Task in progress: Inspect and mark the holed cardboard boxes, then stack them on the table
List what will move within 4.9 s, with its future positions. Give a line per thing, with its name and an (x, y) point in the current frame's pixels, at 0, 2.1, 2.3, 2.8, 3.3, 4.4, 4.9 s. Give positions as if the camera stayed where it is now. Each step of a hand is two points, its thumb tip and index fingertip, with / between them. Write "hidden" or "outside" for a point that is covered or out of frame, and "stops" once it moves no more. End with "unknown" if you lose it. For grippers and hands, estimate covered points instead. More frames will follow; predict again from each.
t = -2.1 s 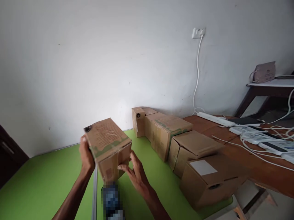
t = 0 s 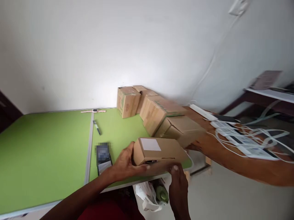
flat cardboard box with white label: (160, 155) (67, 210) (71, 211) (78, 191) (75, 193) (74, 185) (77, 192)
black and clear pen: (97, 127) (97, 127) (97, 127) (97, 127) (97, 127) (92, 129) (69, 159)
right hand: (172, 162)/(169, 154) (106, 169)/(97, 167) (87, 197)/(100, 161) (101, 173)/(100, 159) (89, 167)/(99, 148) (95, 131)/(99, 134) (81, 167)/(79, 165)

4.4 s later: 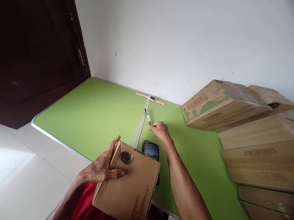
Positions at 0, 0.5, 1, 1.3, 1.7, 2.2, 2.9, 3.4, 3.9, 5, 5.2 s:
flat cardboard box with white label: (128, 182) (129, 192) (130, 194) (131, 196) (131, 189) (133, 181) (112, 179) (123, 172) (121, 162) (121, 160) (117, 154)
black and clear pen: (148, 119) (167, 183) (161, 182) (171, 179) (190, 137) (160, 127) (156, 128) stops
black smartphone: (151, 154) (151, 154) (151, 154) (151, 154) (151, 154) (151, 154) (152, 168) hidden outside (168, 208) (175, 183)
left hand: (124, 173)/(119, 137) (125, 175)/(120, 139) (126, 177)/(120, 139) (127, 177)/(121, 139) (124, 174)/(117, 140) (120, 167)/(116, 141) (100, 161)/(98, 144) (116, 155)/(109, 131) (125, 159)/(119, 128) (113, 148)/(105, 127) (109, 144)/(100, 125)
right hand: (147, 121)/(151, 126) (138, 166)/(136, 162) (133, 167)/(131, 163) (142, 169)/(141, 171) (161, 133)/(156, 134) (159, 135)/(161, 134) (143, 163)/(148, 160) (195, 184)/(153, 170) (157, 169)/(133, 167) (185, 178)/(142, 170) (180, 168)/(158, 162)

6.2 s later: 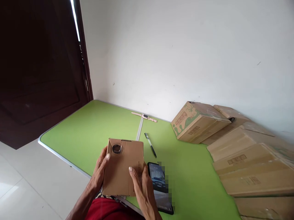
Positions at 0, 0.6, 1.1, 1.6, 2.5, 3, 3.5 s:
flat cardboard box with white label: (123, 167) (115, 163) (92, 124) (104, 100) (103, 94) stops
plain taped cardboard box with torn corner: (266, 208) (266, 208) (266, 208) (266, 208) (266, 208) (266, 208) outside

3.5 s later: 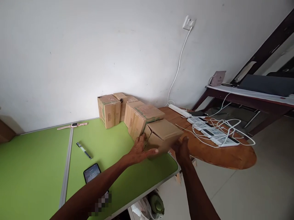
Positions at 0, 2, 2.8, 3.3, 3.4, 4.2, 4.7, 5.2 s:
plain taped cardboard box with torn corner: (163, 136) outside (21, 213) (34, 200) (35, 192) outside outside outside
right hand: (189, 134)/(171, 132) (61, 195)/(68, 153) unknown

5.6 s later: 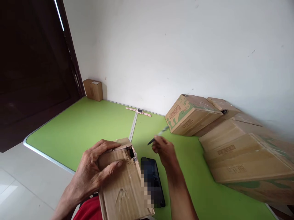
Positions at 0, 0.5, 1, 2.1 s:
plain taped cardboard box with torn corner: (123, 182) (129, 194) (132, 195) (128, 190)
black and clear pen: (158, 136) (191, 210) (186, 209) (153, 137)
left hand: (122, 158)/(124, 148) (131, 169)/(134, 157) (132, 172)/(136, 159) (125, 168)/(126, 156)
right hand: (154, 132)/(155, 140) (167, 189)/(161, 180) (161, 186)/(155, 181) (151, 144)/(155, 144)

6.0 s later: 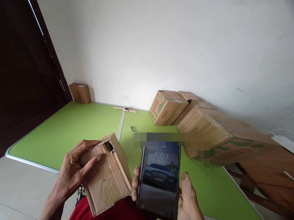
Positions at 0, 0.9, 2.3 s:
plain taped cardboard box with torn corner: (105, 175) (108, 174) (78, 122)
left hand: (102, 155)/(102, 146) (100, 153)/(102, 140) (80, 134)/(63, 130)

